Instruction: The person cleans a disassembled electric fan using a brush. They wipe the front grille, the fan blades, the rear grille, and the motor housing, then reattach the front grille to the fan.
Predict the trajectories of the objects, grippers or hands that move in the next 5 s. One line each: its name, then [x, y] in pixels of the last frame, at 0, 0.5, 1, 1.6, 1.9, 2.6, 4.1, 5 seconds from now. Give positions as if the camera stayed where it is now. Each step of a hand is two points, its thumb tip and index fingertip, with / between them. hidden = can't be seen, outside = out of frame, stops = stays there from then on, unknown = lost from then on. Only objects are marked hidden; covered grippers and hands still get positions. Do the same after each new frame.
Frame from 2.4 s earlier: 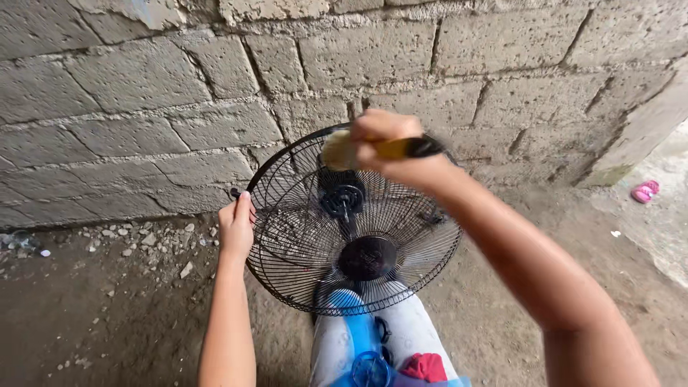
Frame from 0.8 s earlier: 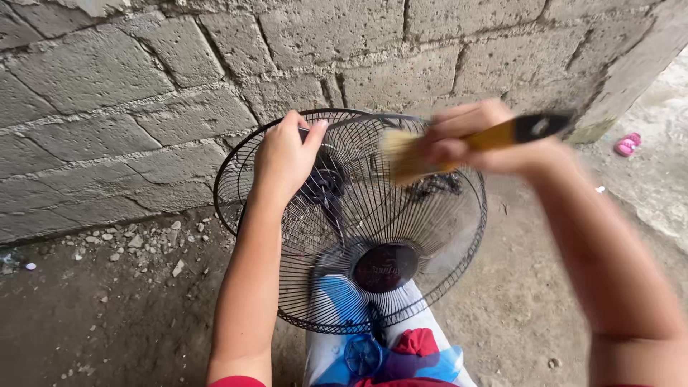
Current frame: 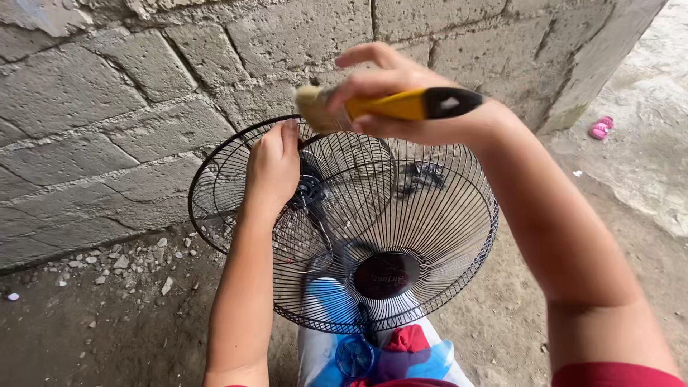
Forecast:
yellow-handled paintbrush: [385, 106] [363, 106] [318, 114] [451, 84] [548, 203] [507, 125] [577, 157] [449, 314]
front fan grille with dark center badge: [382, 236] [380, 232] [386, 232] [384, 232] [373, 229] [381, 208] [394, 233] [387, 235]
left hand: [293, 120]/[295, 141] [270, 118]/[303, 148] [239, 114]/[321, 137] [282, 127]/[306, 142] [303, 147]/[297, 152] [264, 171]/[260, 184] [317, 143]/[316, 152] [311, 146]/[313, 154]
right hand: [374, 108]/[370, 100] [342, 136]/[317, 121] [310, 145]/[285, 138] [416, 121]/[395, 107] [523, 207]/[516, 208] [491, 113]/[477, 116] [532, 159]/[523, 146] [447, 265]/[441, 244]

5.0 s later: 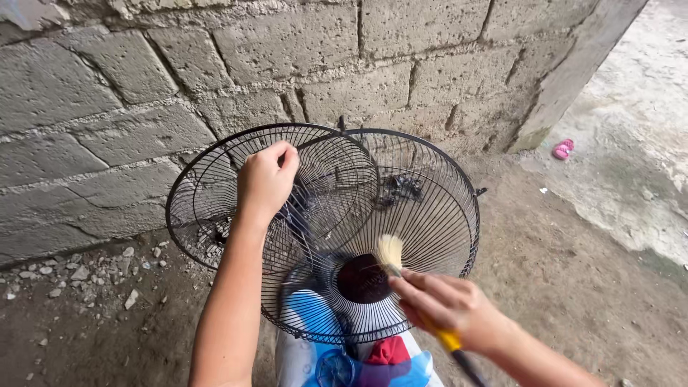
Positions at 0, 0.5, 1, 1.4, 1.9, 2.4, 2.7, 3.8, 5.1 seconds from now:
yellow-handled paintbrush: [428, 312] [493, 292] [480, 315] [487, 302] [529, 254] [505, 246] [517, 186] [440, 325] [494, 138]
front fan grille with dark center badge: [368, 239] [363, 238] [366, 235] [364, 236] [354, 234] [359, 238] [356, 236] [356, 235] [379, 220]
left hand: [293, 151]/[295, 159] [290, 155]/[292, 159] [287, 153]/[290, 158] [283, 154]/[286, 161] [273, 158]/[275, 162] [275, 158]/[278, 163] [273, 160]/[274, 164] [266, 158]/[270, 162] [217, 229]/[220, 207]
right hand: [425, 265]/[419, 245] [457, 289]/[454, 277] [469, 287]/[466, 270] [463, 283]/[466, 263] [502, 247]/[501, 235] [473, 234]/[465, 226] [465, 191]/[462, 180] [437, 307]/[430, 290] [478, 129]/[475, 137]

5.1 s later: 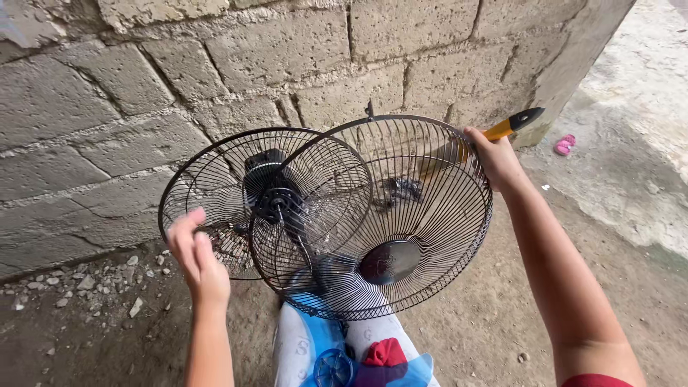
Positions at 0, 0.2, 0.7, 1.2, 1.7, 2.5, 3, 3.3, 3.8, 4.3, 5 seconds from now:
yellow-handled paintbrush: [484, 137] [470, 132] [465, 108] [484, 98] [486, 108] [433, 139] [505, 246] [483, 187] [480, 272] [541, 188] [523, 136]
front fan grille with dark center badge: [373, 220] [369, 228] [367, 229] [367, 226] [366, 223] [358, 221] [361, 225] [361, 224] [357, 219] [401, 203] [389, 210]
left hand: [211, 231]/[213, 210] [324, 138]/[307, 124] [351, 122]/[343, 140] [331, 124]/[324, 144] [334, 120]/[326, 141] [316, 118]/[309, 137] [305, 120]/[301, 135] [304, 122]/[298, 138] [292, 121]/[286, 142] [266, 181]/[280, 196] [353, 102]/[351, 100]
right hand: [468, 128]/[466, 136] [452, 127]/[448, 139] [435, 117]/[418, 98] [440, 119]/[425, 102] [456, 121]/[441, 102] [408, 136]/[396, 122] [495, 229]/[491, 224] [478, 177]/[469, 164] [482, 261]/[474, 252] [536, 174]/[519, 175] [501, 127]/[509, 137]

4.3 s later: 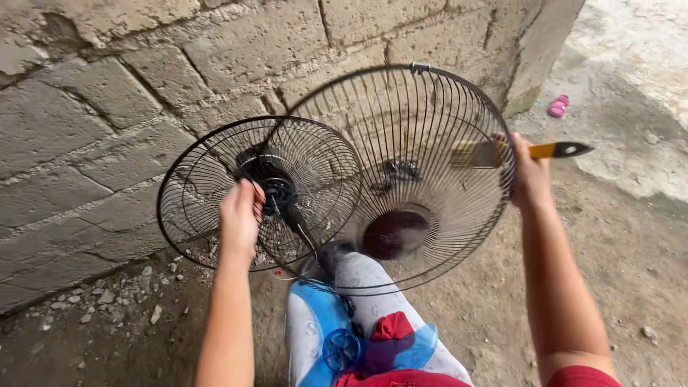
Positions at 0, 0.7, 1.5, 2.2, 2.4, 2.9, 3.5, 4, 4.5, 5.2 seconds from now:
yellow-handled paintbrush: [521, 152] [492, 100] [511, 258] [445, 256] [457, 249] [442, 270] [470, 214] [468, 236] [508, 231] [377, 202]
front fan grille with dark center badge: [383, 185] [366, 192] [358, 194] [359, 197] [358, 194] [358, 197] [359, 193] [356, 195] [350, 188] [366, 192]
left hand: [244, 180]/[260, 193] [313, 87]/[313, 86] [287, 98]/[291, 103] [316, 95]/[318, 105] [314, 95]/[316, 104] [311, 98]/[314, 103] [313, 95]/[317, 95] [307, 96]/[311, 103] [298, 95]/[303, 106] [318, 94]/[323, 106]
right hand: [515, 138]/[499, 141] [469, 94]/[479, 103] [489, 248]/[488, 242] [428, 226]/[425, 221] [448, 222]/[446, 214] [432, 230]/[423, 223] [449, 185]/[446, 184] [451, 207]/[448, 199] [487, 227]/[489, 220] [377, 212]/[358, 189]

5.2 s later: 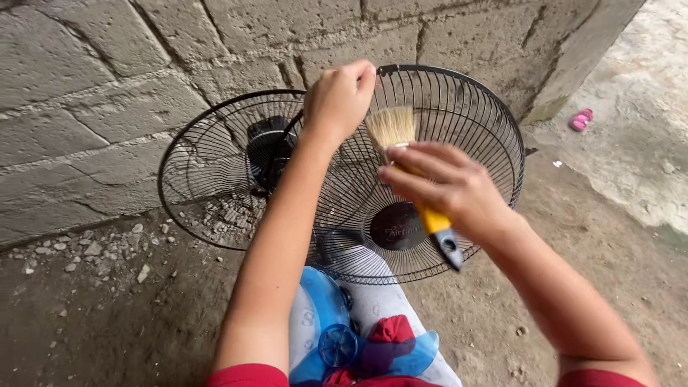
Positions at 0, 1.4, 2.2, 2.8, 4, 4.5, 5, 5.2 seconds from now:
yellow-handled paintbrush: [419, 193] [526, 243] [436, 316] [443, 301] hidden hidden hidden [495, 304]
front fan grille with dark center badge: [400, 181] [388, 179] [386, 176] [393, 172] hidden outside outside outside
left hand: [367, 69]/[368, 83] [345, 71]/[347, 88] [341, 69]/[343, 83] [341, 64]/[343, 77] unknown
right hand: [416, 204]/[402, 178] [492, 243]/[492, 228] [435, 299]/[428, 285] [440, 286]/[440, 274] unknown

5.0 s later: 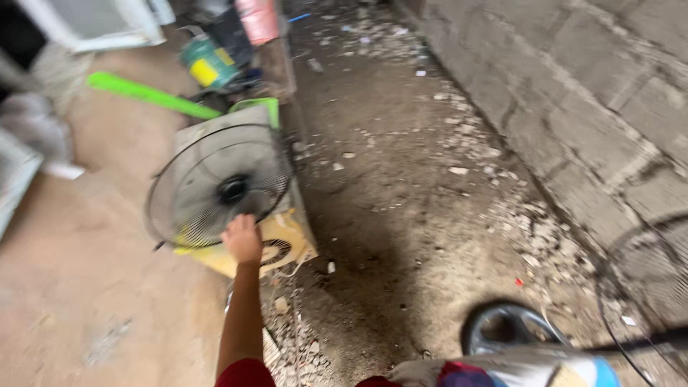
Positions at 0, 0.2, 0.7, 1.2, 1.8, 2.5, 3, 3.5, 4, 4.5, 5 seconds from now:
yellow-handled paintbrush: hidden outside outside outside outside outside outside outside outside outside [648, 325]
front fan grille with dark center badge: [220, 186] [162, 206] hidden hidden hidden hidden hidden hidden hidden hidden hidden
black plastic lock nut: hidden hidden hidden [542, 244] [664, 258] [660, 244] [643, 222] [611, 244] [608, 243] [558, 260] [469, 324]
left hand: [259, 221]/[251, 217] [318, 215]/[301, 198] [490, 296]/[505, 271] [546, 237]/[545, 230] [667, 234]/outside [654, 217]/outside [627, 195]/[662, 210] [621, 216]/[637, 225] [614, 213]/[647, 231] [582, 247]/[572, 253] [501, 302]/[499, 300]
right hand: [621, 382]/[604, 373] outside/[614, 377] outside/[642, 384] outside/[661, 372] outside outside outside outside [659, 303]/[687, 292] [684, 315]/outside [625, 305]/[643, 292]

